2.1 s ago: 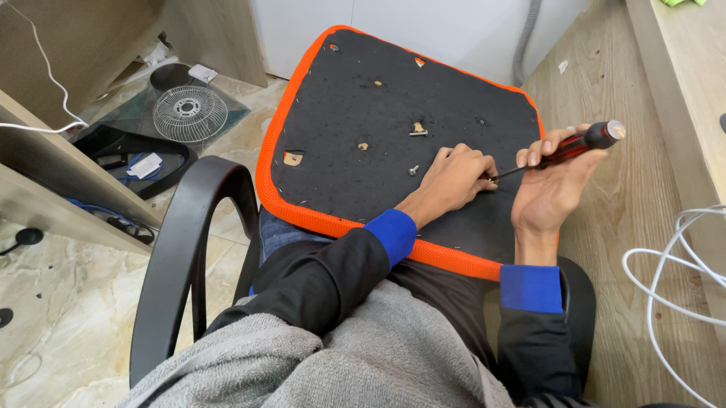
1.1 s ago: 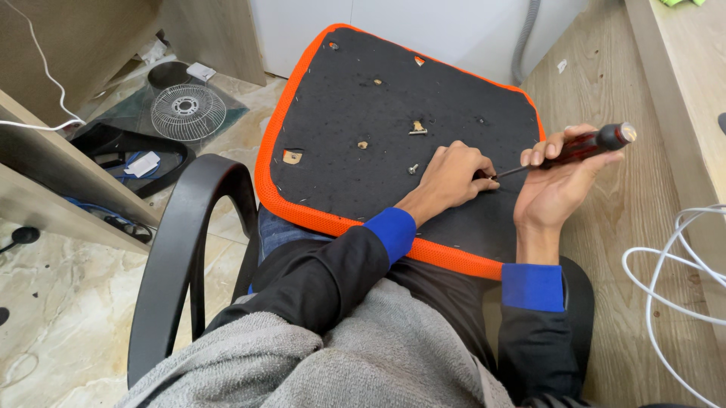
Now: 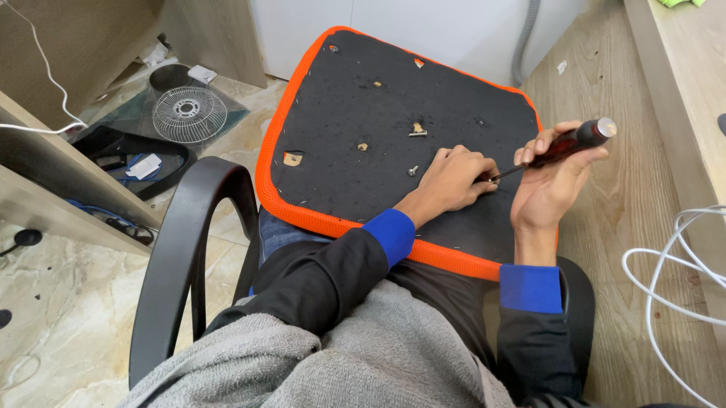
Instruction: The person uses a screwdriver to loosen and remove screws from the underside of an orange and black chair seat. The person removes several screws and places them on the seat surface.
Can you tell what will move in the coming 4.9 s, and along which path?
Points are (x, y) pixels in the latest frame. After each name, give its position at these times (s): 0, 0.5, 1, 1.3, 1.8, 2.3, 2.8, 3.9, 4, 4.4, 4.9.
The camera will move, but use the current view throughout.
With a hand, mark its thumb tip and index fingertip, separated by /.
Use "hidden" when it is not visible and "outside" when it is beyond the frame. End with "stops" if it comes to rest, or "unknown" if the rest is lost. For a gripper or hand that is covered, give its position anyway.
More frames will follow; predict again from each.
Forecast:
red and black screwdriver: (560, 147) (568, 149) (570, 147) (569, 146) (570, 145) (568, 150) (573, 147) (577, 149) (579, 150) (569, 146) (573, 149)
right hand: (607, 152)/(560, 134) (613, 156)/(571, 136) (605, 155)/(568, 141) (609, 158)/(576, 130) (614, 156)/(568, 133) (624, 158)/(564, 140) (623, 157)/(583, 132) (627, 161)/(587, 135) (629, 162)/(580, 137) (611, 154)/(573, 135) (621, 154)/(574, 132)

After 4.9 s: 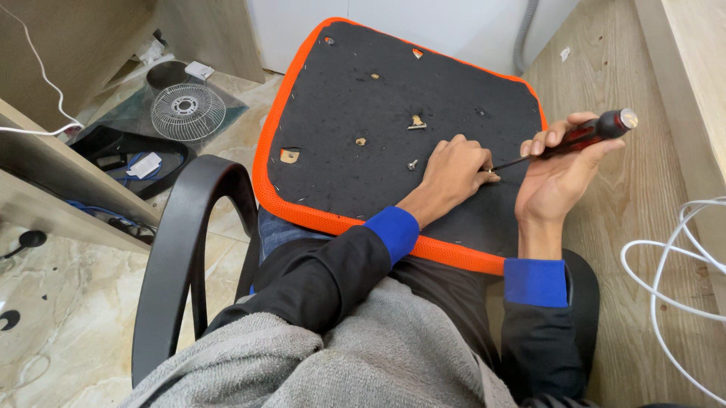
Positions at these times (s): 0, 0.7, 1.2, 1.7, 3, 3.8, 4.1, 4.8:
red and black screwdriver: (573, 139) (569, 137) (572, 141) (572, 145) (587, 165) (518, 170) (515, 171) (530, 164)
silver screw: (491, 170) (494, 173) (493, 173) (494, 173) (482, 157) (459, 162) stops
left hand: (496, 180)/(486, 171) (497, 179)/(494, 171) (492, 181)/(496, 171) (496, 182)/(495, 173) (490, 160)/(487, 156) (454, 146)/(454, 121) (410, 135)/(406, 113) (416, 182)/(416, 167)
right hand: (622, 144)/(573, 123) (603, 140)/(581, 119) (624, 146)/(567, 131) (626, 152)/(566, 136) (650, 160)/(609, 134) (547, 143)/(525, 139) (539, 145)/(521, 138) (566, 137)/(544, 126)

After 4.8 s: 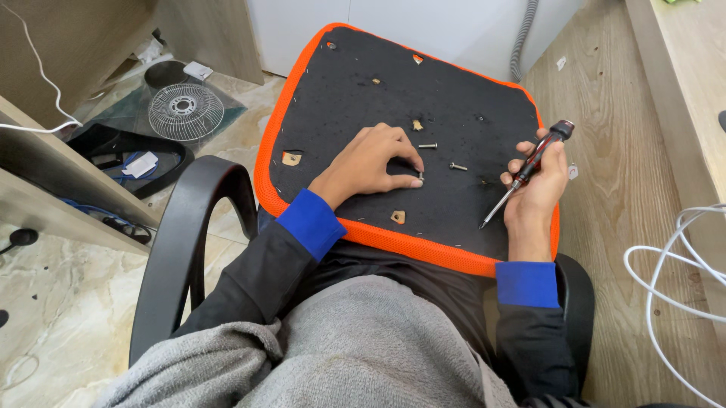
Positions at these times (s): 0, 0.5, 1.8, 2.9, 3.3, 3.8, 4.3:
red and black screwdriver: (529, 169) (528, 167) (519, 181) (519, 179) (519, 179) (506, 159) (479, 125)
silver screw: (421, 175) (422, 177) (360, 137) (360, 137) (365, 139) stops
left hand: (417, 186)/(416, 171) (418, 181)/(419, 174) (365, 140)/(368, 131) (362, 143)/(355, 131) (367, 142)/(363, 137) (363, 143)/(362, 141) (362, 159)/(358, 142)
right hand: (564, 143)/(542, 132) (562, 141)/(542, 131) (551, 157)/(529, 149) (549, 156)/(526, 150) (550, 156)/(526, 149) (521, 134)/(513, 126) (476, 117)/(550, 87)

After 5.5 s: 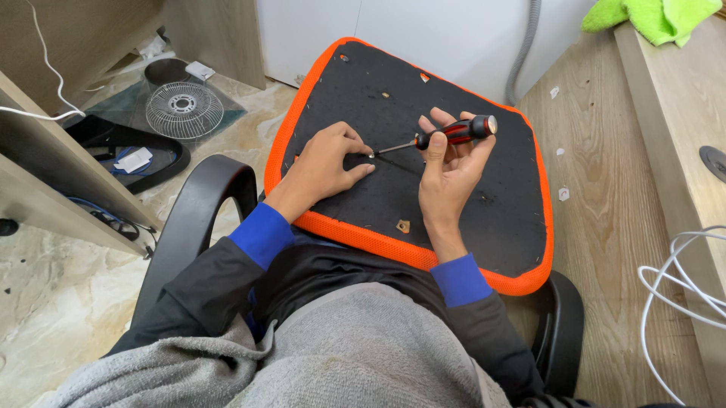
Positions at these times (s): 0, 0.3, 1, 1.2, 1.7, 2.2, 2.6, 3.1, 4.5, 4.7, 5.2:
red and black screwdriver: (442, 136) (439, 140) (438, 126) (429, 113) (415, 108) (414, 122) (403, 123) (408, 119) (412, 118) (412, 122) (411, 128)
right hand: (437, 132)/(461, 115) (432, 137)/(458, 120) (420, 119)/(494, 86) (417, 115)/(467, 74) (415, 112)/(449, 67) (409, 124)/(445, 87) (389, 129)/(422, 92) (395, 124)/(435, 82) (409, 124)/(444, 84) (407, 124)/(446, 86) (402, 131)/(441, 96)

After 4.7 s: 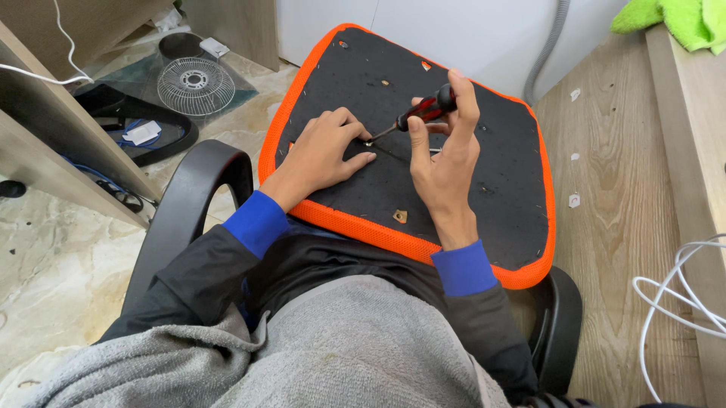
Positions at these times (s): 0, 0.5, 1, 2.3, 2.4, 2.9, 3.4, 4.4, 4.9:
red and black screwdriver: (417, 113) (416, 119) (423, 131) (451, 129) (444, 133) (446, 133) (449, 135) (430, 101) (424, 107)
left hand: (371, 158)/(364, 141) (371, 158)/(364, 141) (374, 153)/(346, 110) (372, 155)/(368, 142) stops
right hand: (412, 116)/(455, 76) (406, 122)/(450, 86) (419, 137)/(470, 106) (464, 130)/(519, 118) (451, 131)/(500, 120) (449, 135)/(512, 113) (449, 135)/(520, 120) (430, 103)/(471, 59) (409, 109)/(461, 61)

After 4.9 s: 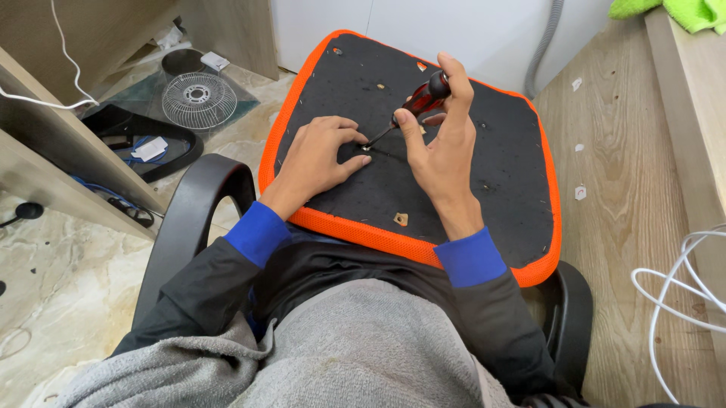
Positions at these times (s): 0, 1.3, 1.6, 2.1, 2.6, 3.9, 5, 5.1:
red and black screwdriver: (414, 107) (399, 104) (403, 103) (405, 109) (403, 97) (414, 102) (404, 115) (400, 114)
left hand: (367, 160)/(362, 142) (371, 162)/(351, 117) stops
right hand: (399, 109)/(447, 58) (390, 119)/(419, 68) (398, 108)/(437, 61) (391, 115)/(428, 72) (397, 104)/(425, 51) (415, 110)/(453, 56) (402, 122)/(430, 79) (396, 120)/(420, 78)

